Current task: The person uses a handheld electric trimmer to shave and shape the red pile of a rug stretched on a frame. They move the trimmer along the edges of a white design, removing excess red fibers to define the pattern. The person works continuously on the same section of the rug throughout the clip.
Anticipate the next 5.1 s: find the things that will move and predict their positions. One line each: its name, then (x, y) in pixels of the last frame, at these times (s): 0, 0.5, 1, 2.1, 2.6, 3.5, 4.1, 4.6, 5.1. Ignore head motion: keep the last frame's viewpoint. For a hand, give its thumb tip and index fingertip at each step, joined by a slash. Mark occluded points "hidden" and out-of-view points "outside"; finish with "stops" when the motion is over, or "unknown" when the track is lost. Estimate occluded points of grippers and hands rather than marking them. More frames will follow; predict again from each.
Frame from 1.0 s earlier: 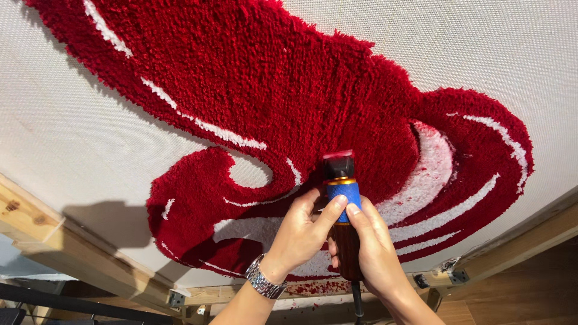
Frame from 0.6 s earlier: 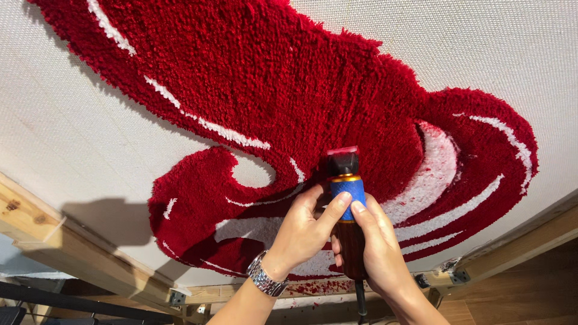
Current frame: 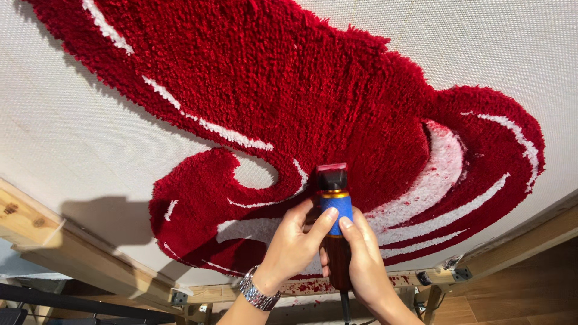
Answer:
electric trimmer with blue grip: (337, 218) (339, 208) (336, 215) (342, 211) (346, 207) (390, 200) (381, 195) (373, 193) (379, 199)
left hand: (337, 212)/(337, 214) (339, 202)/(335, 209) (337, 209)/(335, 211) (342, 204)/(343, 205) (345, 201)/(345, 203) (372, 199)/(383, 194) (362, 197)/(376, 193) (352, 192)/(372, 179) (361, 196)/(380, 187)
right hand: (343, 219)/(327, 218) (347, 211)/(330, 211) (343, 217)/(326, 216) (350, 213)/(333, 212) (352, 209)/(336, 206) (387, 203)/(376, 191) (374, 202)/(367, 188) (365, 200)/(358, 187) (374, 205)/(367, 198)

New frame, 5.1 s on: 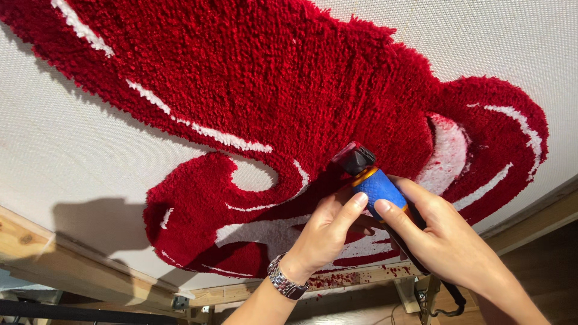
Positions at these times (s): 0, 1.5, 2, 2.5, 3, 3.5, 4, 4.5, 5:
electric trimmer with blue grip: (383, 197) (347, 226) (322, 227) (321, 219) (326, 213) (331, 217) (333, 211) (336, 205) (348, 198)
left hand: (364, 195)/(383, 185) (345, 218)/(349, 224) (319, 218)/(324, 217) (317, 209)/(324, 206) (323, 203)/(329, 201) (332, 208)/(326, 222) (331, 205)/(317, 217) (336, 199)/(324, 204) (350, 194)/(326, 202)
right hand: (377, 204)/(369, 196) (353, 225)/(334, 219) (331, 225)/(313, 217) (331, 218)/(313, 209) (336, 210)/(317, 198) (341, 214)/(319, 219) (344, 209)/(325, 195) (348, 203)/(328, 191) (362, 195)/(338, 188)

